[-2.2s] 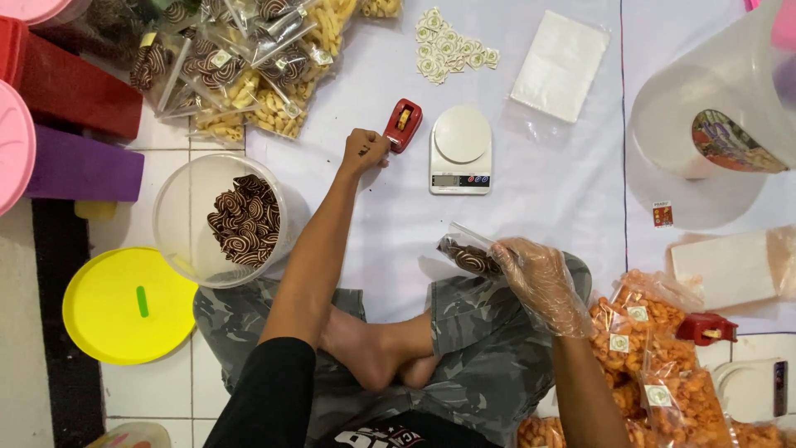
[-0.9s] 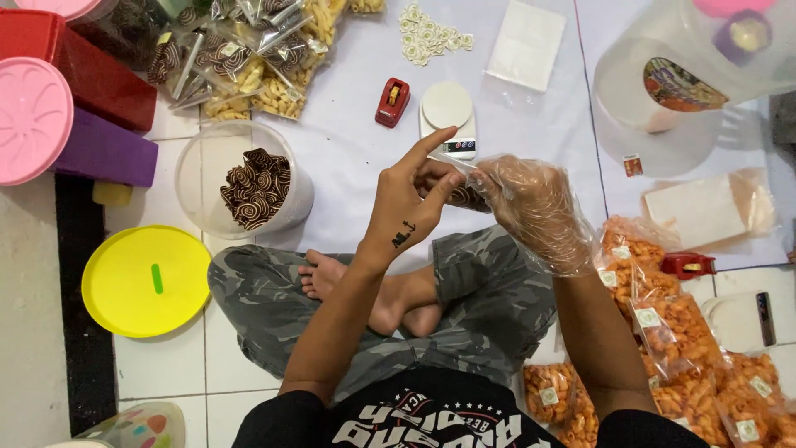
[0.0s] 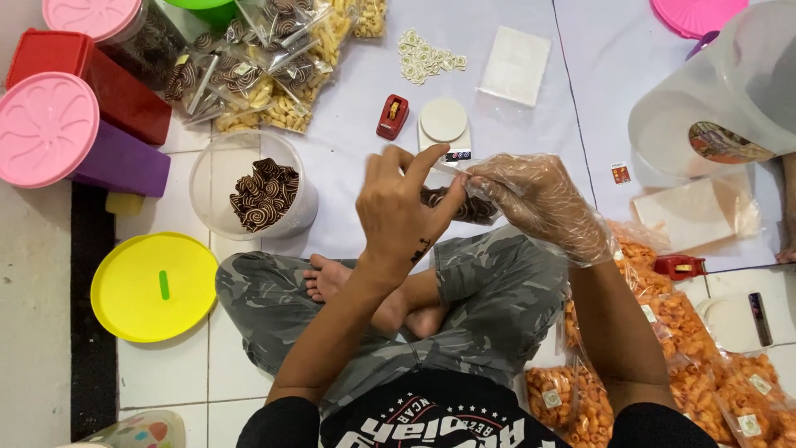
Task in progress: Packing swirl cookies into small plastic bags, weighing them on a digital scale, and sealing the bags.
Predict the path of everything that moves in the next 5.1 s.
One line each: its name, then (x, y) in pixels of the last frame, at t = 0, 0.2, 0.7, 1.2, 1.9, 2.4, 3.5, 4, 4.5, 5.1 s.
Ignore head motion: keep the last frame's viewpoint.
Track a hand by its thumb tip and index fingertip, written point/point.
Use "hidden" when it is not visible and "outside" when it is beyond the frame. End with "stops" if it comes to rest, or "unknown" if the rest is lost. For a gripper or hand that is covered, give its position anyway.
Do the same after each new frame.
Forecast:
filled clear bag of swirl cookies: (460, 199) (466, 205) (472, 205) (474, 202) (461, 212) (426, 189) (221, 83) (233, 74) stops
left hand: (462, 173)/(444, 153) (463, 179)/(453, 181) (460, 170)/(467, 170) (464, 175)/(469, 166) (446, 195)/(449, 191) (403, 184)/(403, 179) (196, 81)/(208, 87) (213, 101)/(193, 89) (353, 208)/(351, 207) (344, 253)/(344, 245)
right hand: (476, 176)/(458, 175) (484, 182)/(469, 179) (501, 180)/(494, 177) (501, 180)/(499, 178) (475, 190)/(471, 184) (482, 186)/(494, 147) (431, 232)/(428, 220) (435, 216)/(435, 197) (450, 202)/(449, 187) (493, 117)/(507, 108)

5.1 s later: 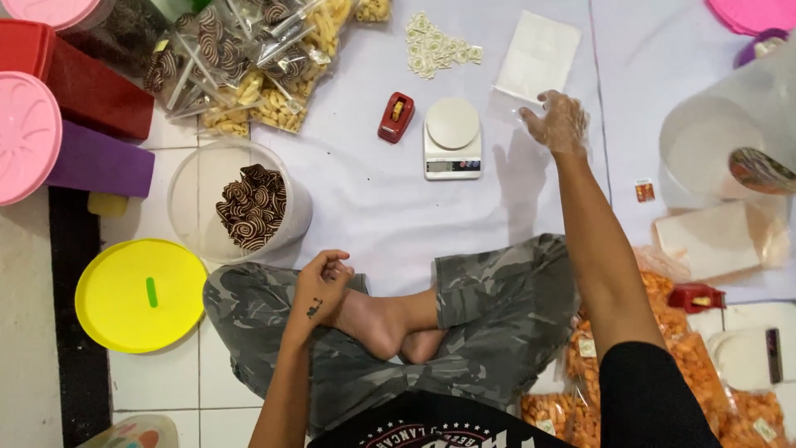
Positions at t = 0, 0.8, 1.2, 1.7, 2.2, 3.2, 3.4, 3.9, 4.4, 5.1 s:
small clear plastic bag: hidden (542, 80) (570, 111) (519, 244) (485, 245) (411, 257) (398, 262) (416, 263) (400, 252) (109, 245)
left hand: (350, 269)/(349, 258) (350, 280)/(350, 271) (374, 261)/(376, 252) (464, 220)/(480, 211) (396, 231)/(397, 228) (432, 277)/(426, 264) (414, 271)/(417, 265) (407, 271)/(409, 259) (377, 277)/(373, 256) (92, 255)/(39, 236)
right hand: (526, 110)/(542, 99) (534, 87)/(539, 95) (580, 77)/(575, 74) (530, 192)/(523, 204) (510, 248)/(499, 236) (423, 287)/(423, 284) (426, 291)/(410, 286) (423, 282)/(421, 275) (435, 266)/(428, 251) (242, 177)/(231, 171)

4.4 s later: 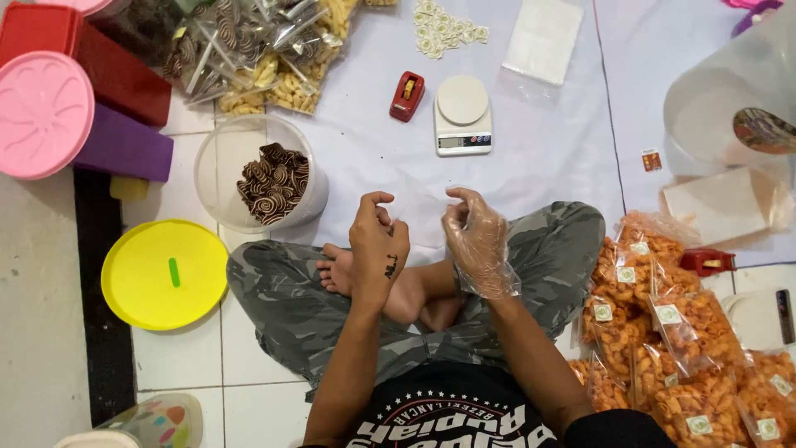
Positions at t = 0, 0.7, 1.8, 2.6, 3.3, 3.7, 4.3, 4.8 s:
small clear plastic bag: (417, 197) (149, 164) (168, 167) (242, 171) (244, 161) (193, 161) (202, 164) (205, 166)
handful of swirl cookies: hidden hidden hidden (281, 132) (239, 149) hidden hidden hidden
left hand: (395, 223)/(390, 202) (131, 176)/(85, 148) (156, 172)/(132, 146) (236, 173)/(222, 145) (225, 167)/(192, 129) (160, 161)/(111, 131) (170, 162)/(127, 134) (173, 165)/(132, 136)
right hand: (451, 209)/(444, 194) (260, 134)/(249, 130) (260, 182)/(274, 176) (261, 134)/(258, 127) (222, 138)/(220, 127) (286, 163)/(281, 155) (281, 186)/(278, 146) (297, 191)/(289, 173)

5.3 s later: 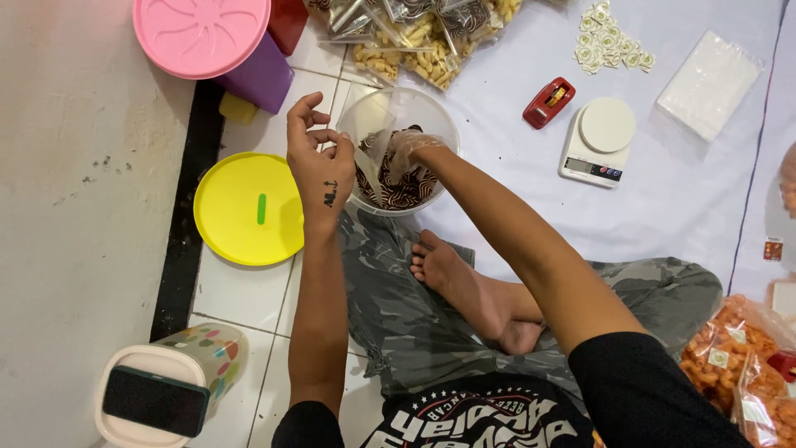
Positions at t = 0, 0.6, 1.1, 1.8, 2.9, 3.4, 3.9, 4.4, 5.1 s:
small clear plastic bag: (371, 147) (374, 152) (378, 142) (388, 144) (376, 150) (345, 146) (337, 147) (348, 139) (361, 134)
left hand: (341, 138)/(316, 97) (346, 141)/(323, 100) (350, 146)/(328, 107) (362, 155)/(351, 114) (346, 143)/(316, 102) (311, 130)/(309, 117) (295, 129)/(293, 115) (321, 145)/(315, 127) (337, 153)/(321, 117)
right hand: (390, 179)/(387, 155) (393, 198)/(397, 172) (410, 156)/(398, 129) (399, 142)/(396, 121) (379, 97)/(381, 108) (368, 82)/(360, 68) (383, 168)/(374, 153) (388, 127)/(390, 112) (355, 118)/(344, 51)

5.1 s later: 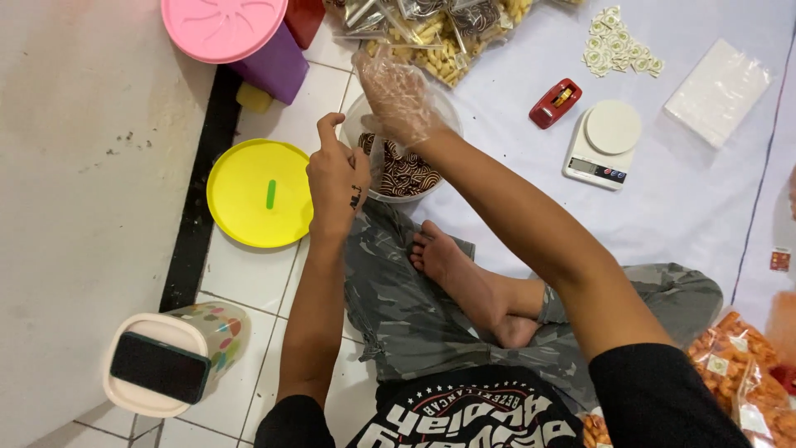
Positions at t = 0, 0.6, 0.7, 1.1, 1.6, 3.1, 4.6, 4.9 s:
small clear plastic bag: (377, 134) (547, 124) (591, 130) (661, 119) (619, 150) (606, 159) (529, 228) (522, 233)
left hand: (353, 151)/(339, 116) (531, 70)/(557, 19) (583, 71)/(618, 30) (657, 100)/(674, 81) (576, 194)/(573, 166) (544, 211)/(539, 197) (496, 218)/(518, 195) (511, 229)/(514, 202)
right hand: (371, 119)/(363, 55) (620, 104)/(617, 104) (683, 114)/(668, 115) (701, 133)/(694, 139) (625, 206)/(635, 194) (644, 154)/(643, 171) (590, 205)/(568, 209) (532, 223)/(545, 211)

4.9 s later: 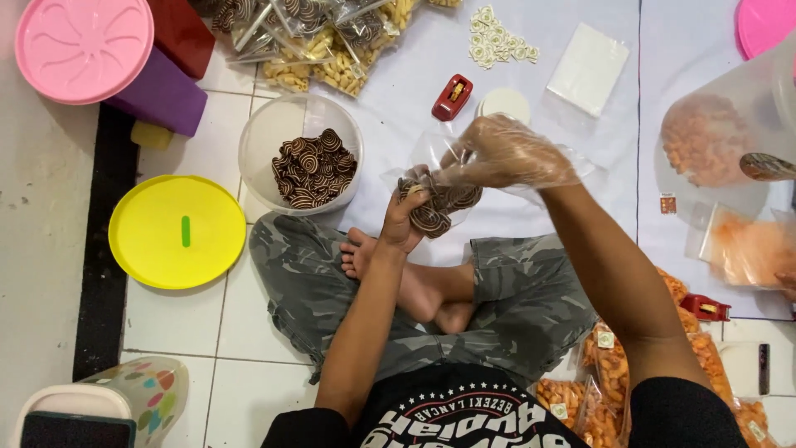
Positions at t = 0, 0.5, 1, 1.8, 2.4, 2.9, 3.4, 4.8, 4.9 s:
small clear plastic bag: (438, 193) (415, 202) (435, 216) (446, 206) (458, 147) (481, 161) (502, 169) (491, 195) (489, 192)
small paper label: hidden hidden hidden (522, 81) (522, 28) (564, 100) (534, 153) (517, 179) (520, 183)
single swirl cookie: (450, 172) (402, 146) hidden hidden hidden hidden hidden hidden hidden
left hand: (426, 190)/(426, 165) (381, 184)/(401, 177) (417, 185)/(437, 190) (419, 181)/(439, 185) (436, 157)/(445, 137) (448, 158)/(465, 119) (478, 173)/(478, 126) (474, 186)/(486, 175) (473, 185)/(460, 151)
right hand: (433, 174)/(448, 163) (410, 147)/(417, 141) (317, 117)/(327, 118) (522, 83)/(528, 82) (529, 28)/(532, 27) (579, 100)/(585, 91) (556, 160)/(584, 163) (535, 175)/(539, 172) (537, 177)/(540, 174)

